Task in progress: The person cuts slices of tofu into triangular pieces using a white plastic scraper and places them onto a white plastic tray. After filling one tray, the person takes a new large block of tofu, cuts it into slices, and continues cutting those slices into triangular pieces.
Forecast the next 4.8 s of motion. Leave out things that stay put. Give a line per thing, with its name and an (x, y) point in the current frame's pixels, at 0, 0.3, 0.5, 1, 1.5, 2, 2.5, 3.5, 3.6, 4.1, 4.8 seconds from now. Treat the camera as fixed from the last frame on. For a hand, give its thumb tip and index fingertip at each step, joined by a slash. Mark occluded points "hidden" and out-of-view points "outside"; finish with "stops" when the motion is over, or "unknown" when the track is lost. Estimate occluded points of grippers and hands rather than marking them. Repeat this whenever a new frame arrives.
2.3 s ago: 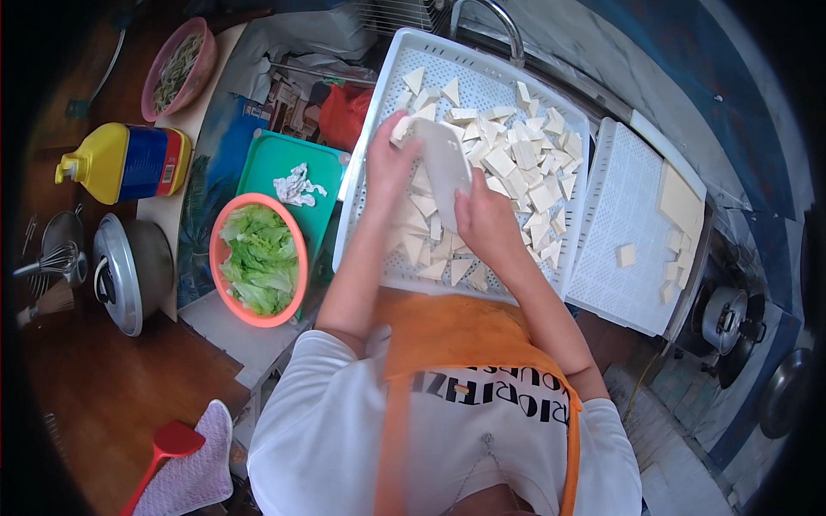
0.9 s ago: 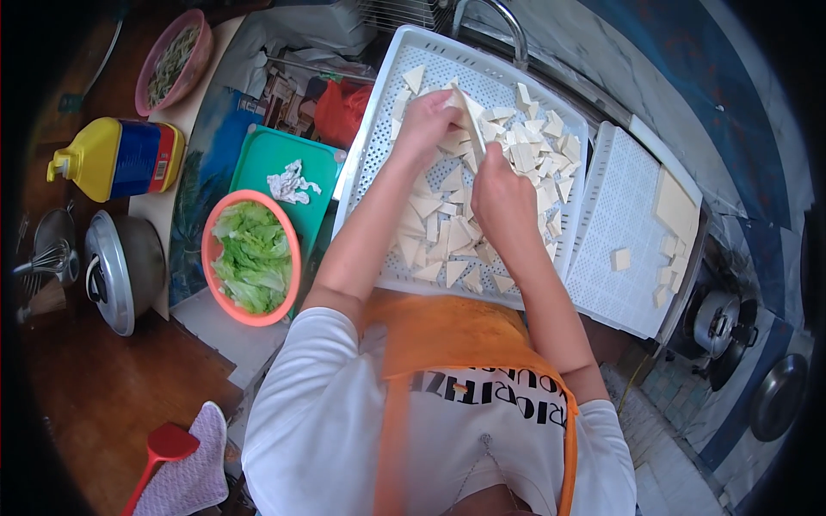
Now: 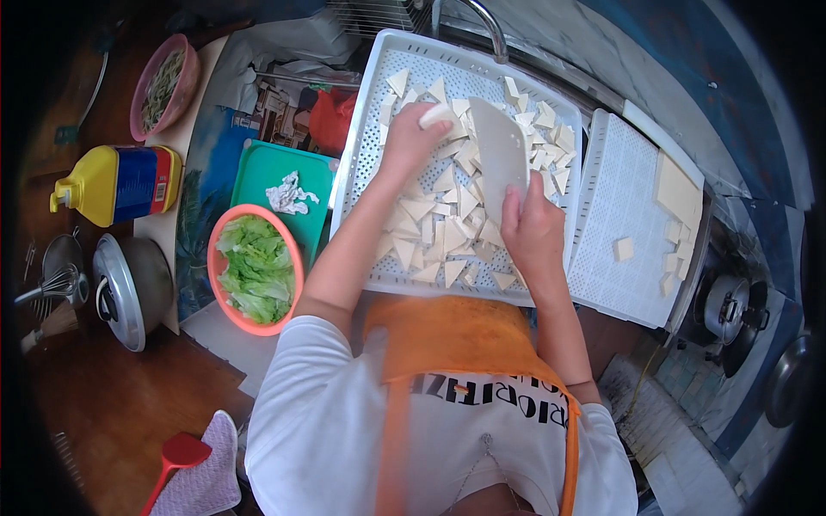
white plastic scraper: (499, 155) (469, 149) (465, 149) (495, 157) (544, 184) (500, 170) (480, 165) (543, 185) (543, 184) (494, 166) (507, 154)
small tofu piece: (436, 116) (441, 124) (440, 126) (419, 112) hidden hidden hidden hidden hidden hidden hidden
small tofu piece: hidden hidden hidden hidden hidden hidden hidden hidden hidden (458, 142) (432, 116)
left hand: (446, 132)/(444, 113) (445, 128)/(446, 109) (445, 132)/(450, 114) (420, 121)/(419, 96) (502, 174)/(494, 148) (467, 139)/(460, 124) (462, 142)/(465, 123) (468, 154)/(469, 144) (469, 158)/(472, 150) (458, 144)/(461, 126) (441, 121)/(439, 99)
right hand: (512, 192)/(521, 181) (486, 192)/(494, 175) (481, 195)/(489, 179) (507, 190)/(514, 184) (554, 209)/(562, 200) (511, 207)/(519, 198) (494, 206)/(501, 196) (552, 209)/(560, 197) (551, 210)/(560, 199) (504, 208)/(512, 199) (523, 180)/(533, 166)

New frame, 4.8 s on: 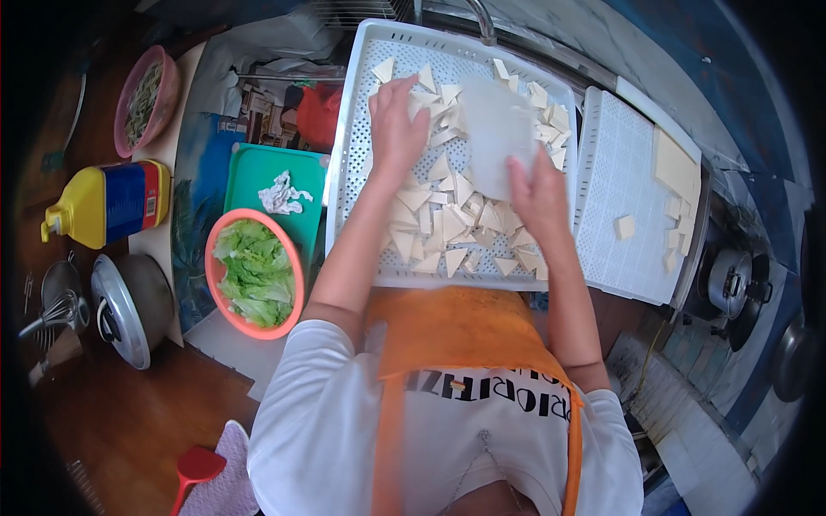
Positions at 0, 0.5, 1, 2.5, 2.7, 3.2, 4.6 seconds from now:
white plastic scraper: (498, 137) (559, 185) (507, 165) (544, 151) (531, 144) (508, 124) (507, 166)
small tofu piece: hidden hidden hidden (499, 125) (493, 119) (459, 113) hidden
left hand: (427, 108)/(422, 85) (493, 187)/(483, 166) (472, 147)/(474, 129) (505, 129)/(499, 110) (501, 126)/(496, 106) (451, 91)/(447, 72) (478, 147)/(481, 126)
right hand: (517, 162)/(527, 147) (567, 208)/(575, 198) (525, 208)/(532, 197) (558, 189)/(565, 183) (542, 184)/(550, 179) (528, 148)/(536, 135) (522, 206)/(530, 196)

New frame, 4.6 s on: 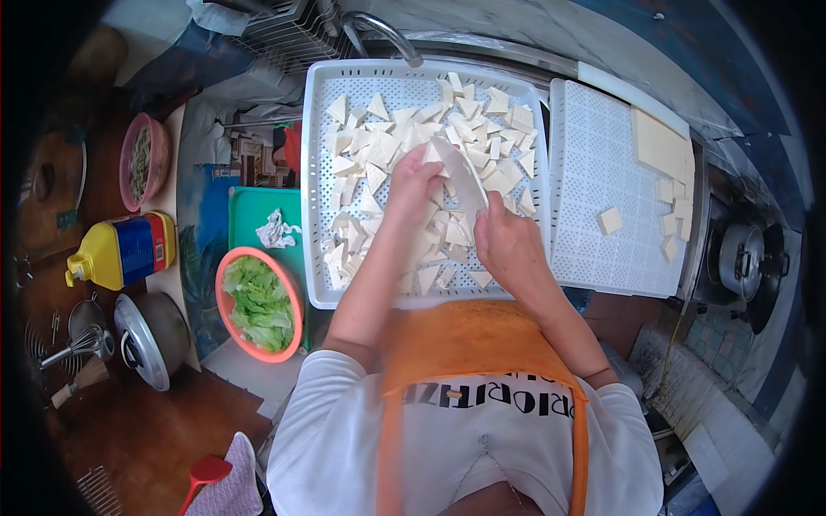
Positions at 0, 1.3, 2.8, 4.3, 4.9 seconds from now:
white plastic scraper: (461, 181) (508, 171) (565, 183) (550, 192) (565, 197)
left hand: (440, 166)/(443, 144) (456, 148)/(462, 133) (498, 196)/(498, 179) (469, 170)/(467, 161) (517, 169)/(514, 156)
right hand: (481, 218)/(488, 207) (524, 209)/(533, 200) (572, 211)/(579, 208) (560, 214)/(566, 202) (571, 224)/(578, 216)

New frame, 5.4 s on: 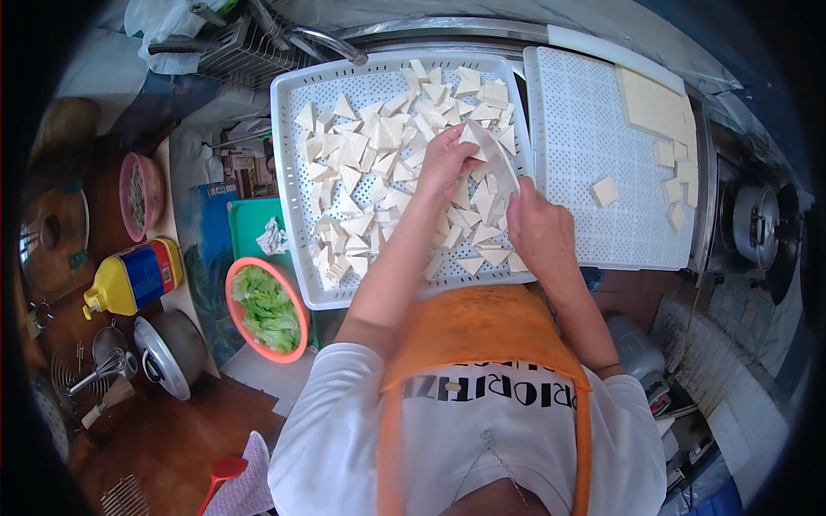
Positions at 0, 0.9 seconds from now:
white plastic scraper: (494, 161) (511, 192)
left hand: (477, 146)/(481, 128) (478, 112)/(468, 96)
right hand: (515, 200)/(521, 191) (531, 219)/(540, 212)

